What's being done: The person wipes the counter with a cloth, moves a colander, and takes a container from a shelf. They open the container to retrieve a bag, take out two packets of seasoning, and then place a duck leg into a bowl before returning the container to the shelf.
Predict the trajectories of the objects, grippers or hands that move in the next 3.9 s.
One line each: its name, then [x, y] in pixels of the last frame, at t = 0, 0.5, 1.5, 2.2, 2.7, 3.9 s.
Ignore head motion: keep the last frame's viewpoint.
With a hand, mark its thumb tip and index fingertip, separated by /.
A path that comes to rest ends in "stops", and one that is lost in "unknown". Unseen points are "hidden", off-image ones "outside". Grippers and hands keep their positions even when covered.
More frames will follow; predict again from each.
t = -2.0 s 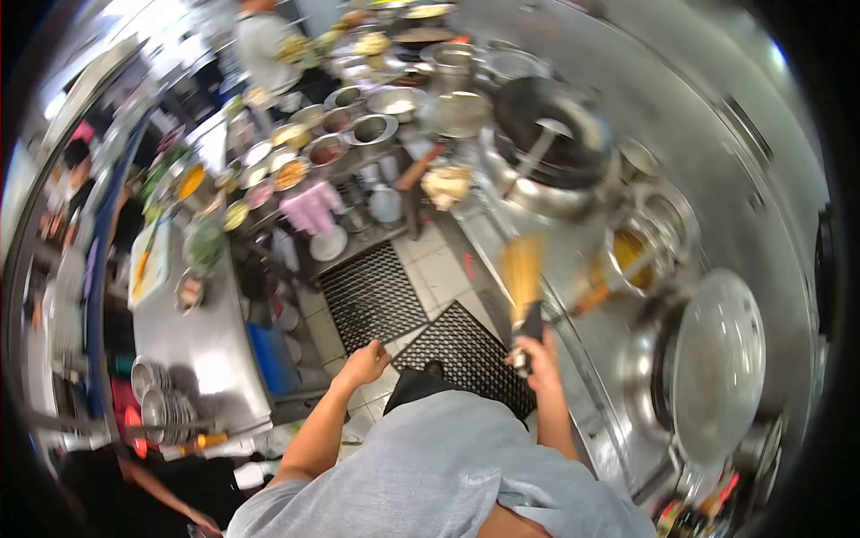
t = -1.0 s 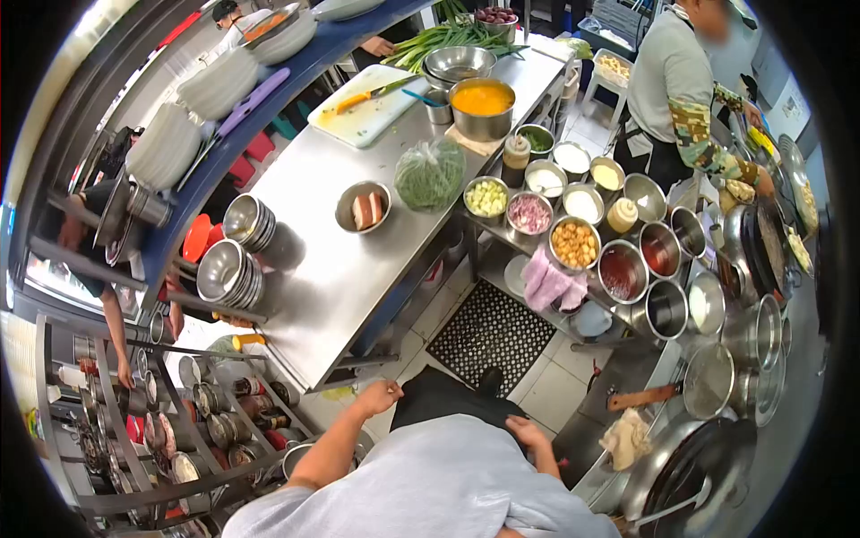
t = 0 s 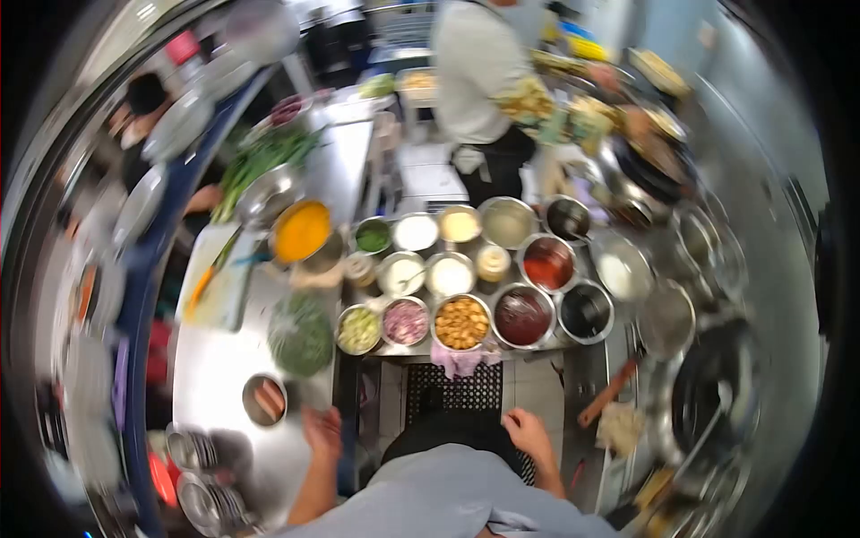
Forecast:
small steel bowl of meat: [265, 399] [288, 409] [343, 172] hidden hidden hidden
metal wok spatula: [705, 433] [705, 433] [705, 433] [715, 456] [725, 510] [709, 462]
left hand: [305, 406]/[319, 408] [291, 437]/[295, 429] [380, 153]/[390, 158] [588, 411]/[594, 393] [604, 396]/[613, 375] [702, 403]/[700, 402]
right hand: [504, 418]/[507, 417] [518, 410]/[518, 407] [516, 367]/[515, 379] [676, 483]/[672, 483] [728, 509]/[727, 504] [686, 492]/[688, 487]

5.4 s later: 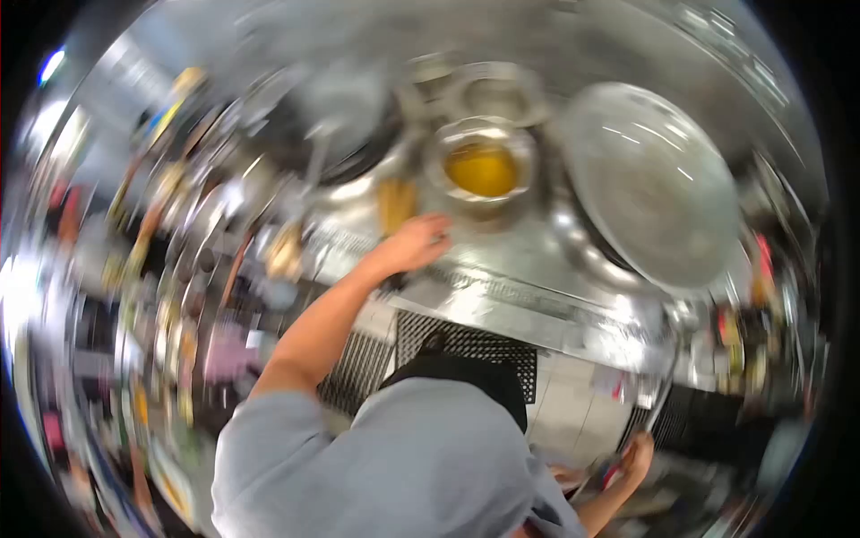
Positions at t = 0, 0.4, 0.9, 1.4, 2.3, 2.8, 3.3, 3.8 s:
bamboo wok brush: [395, 222] [395, 222] [395, 222] [395, 222] [395, 222] [399, 228] [385, 238] [386, 233]
ladle with orange wooden handle: [664, 387] hidden hidden hidden [677, 373] stops
white cloth: hidden hidden hidden hidden [309, 255] [378, 290] [552, 322] [633, 340]
left hand: [445, 243]/[447, 227] [352, 458]/[349, 455] [327, 403]/[311, 395] [284, 254]/[285, 238] [276, 265]/[280, 241] [381, 280]/[401, 276] [357, 292]/[396, 287] [463, 308]/[480, 301]
right hand: [640, 432]/[634, 432] [641, 395]/[643, 389] [302, 358]/[304, 349] [292, 308]/[299, 306] [302, 271]/[317, 250] [352, 294]/[368, 280] [531, 316]/[552, 307] [629, 350]/[638, 345]

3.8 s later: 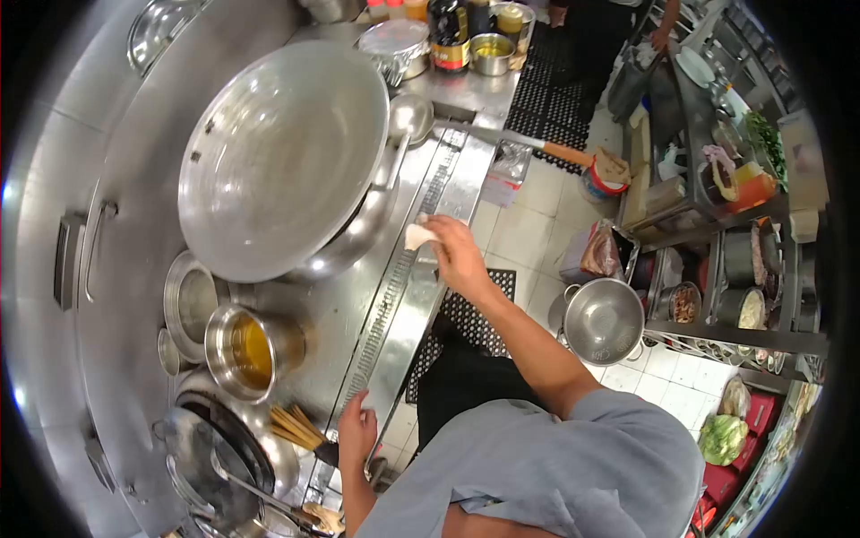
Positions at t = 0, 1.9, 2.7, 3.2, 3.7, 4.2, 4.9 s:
mesh strainer with wooden handle: [276, 521] [276, 521] [276, 521] [276, 521] [276, 521] [276, 521] outside
beige cloth: [322, 519] [322, 519] [322, 519] [325, 524] outside outside outside
white cloth: [421, 234] [515, 117] [418, 478] [368, 505] [325, 517] [331, 512] [331, 512]
left hand: [371, 411]/[366, 392] [512, 228]/[510, 216] [530, 465]/[528, 462] [351, 531]/[328, 527] outside outside outside
right hand: [431, 240]/[429, 225] [509, 110]/[500, 107] [410, 492]/[403, 496] [352, 524]/[348, 521] [332, 534]/[316, 533] outside outside

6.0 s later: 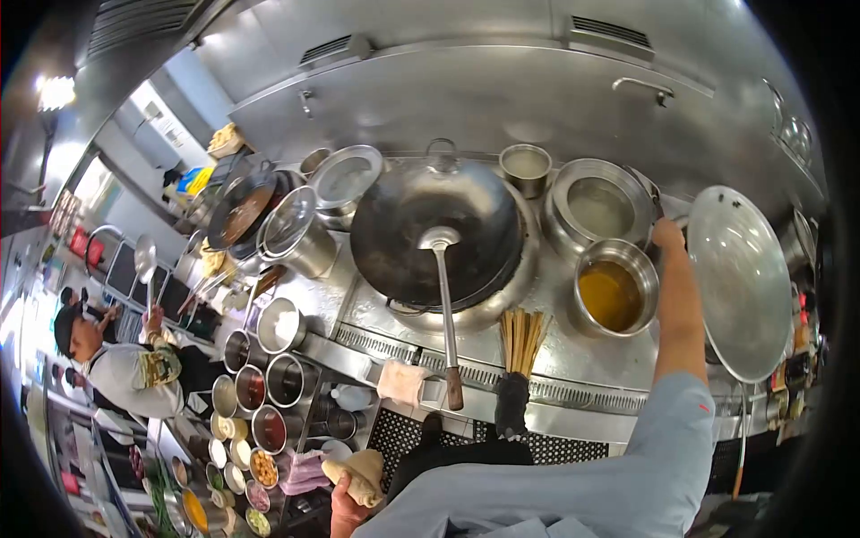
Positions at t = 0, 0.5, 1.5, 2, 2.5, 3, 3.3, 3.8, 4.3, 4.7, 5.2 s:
mesh strainer with wooden handle: [645, 195] [665, 174] outside outside outside outside outside outside outside hidden hidden
beige cloth: [357, 475] [384, 459] [554, 505] [578, 521] outside outside [575, 523] [564, 496] [559, 523] [570, 537] [561, 535]
steel colander: hidden outside outside outside outside outside outside [596, 521] outside outside outside
left hand: [339, 473]/[359, 463] [378, 458]/[389, 451] [549, 515]/[545, 498] [582, 522]/[578, 515] outside outside [582, 525]/[584, 519] [575, 496]/[576, 488] [571, 522]/[572, 515] outside/[580, 533] outside/[573, 531]
right hand: [657, 225]/[660, 225] [660, 376]/[676, 346] outside outside outside outside outside outside outside outside outside

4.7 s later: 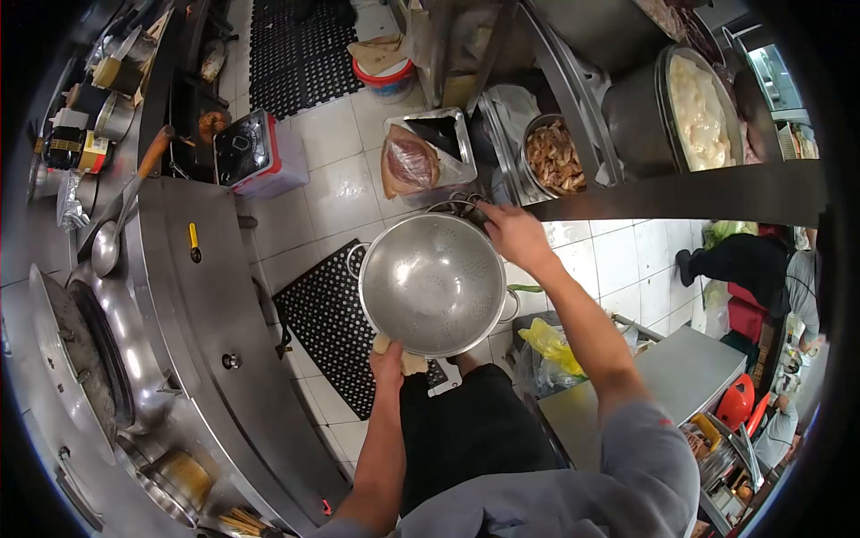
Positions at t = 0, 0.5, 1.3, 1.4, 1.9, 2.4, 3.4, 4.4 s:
beige cloth: [400, 356] [422, 328] outside outside outside outside [608, 503] [608, 503]
steel colander: [431, 284] [455, 252] [450, 239] stops
left hand: [399, 342]/[394, 333] [424, 312]/[413, 304] outside outside outside outside outside [369, 481]/[366, 460]
right hand: [494, 227]/[486, 209] [508, 276]/[524, 263] [331, 386]/[345, 380] [296, 427]/[309, 420] outside outside outside unknown

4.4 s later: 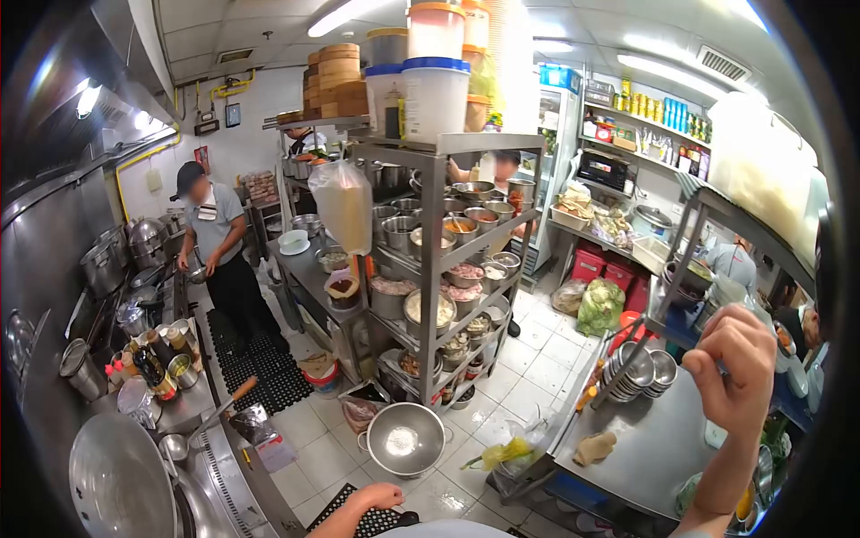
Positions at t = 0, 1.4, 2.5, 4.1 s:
left hand: [403, 501]/[398, 500] [333, 344]/[332, 344] [305, 115]/[306, 102] unknown
right hand: [679, 358]/[708, 362] [567, 116]/[590, 131] [353, 72]/[366, 36] unknown

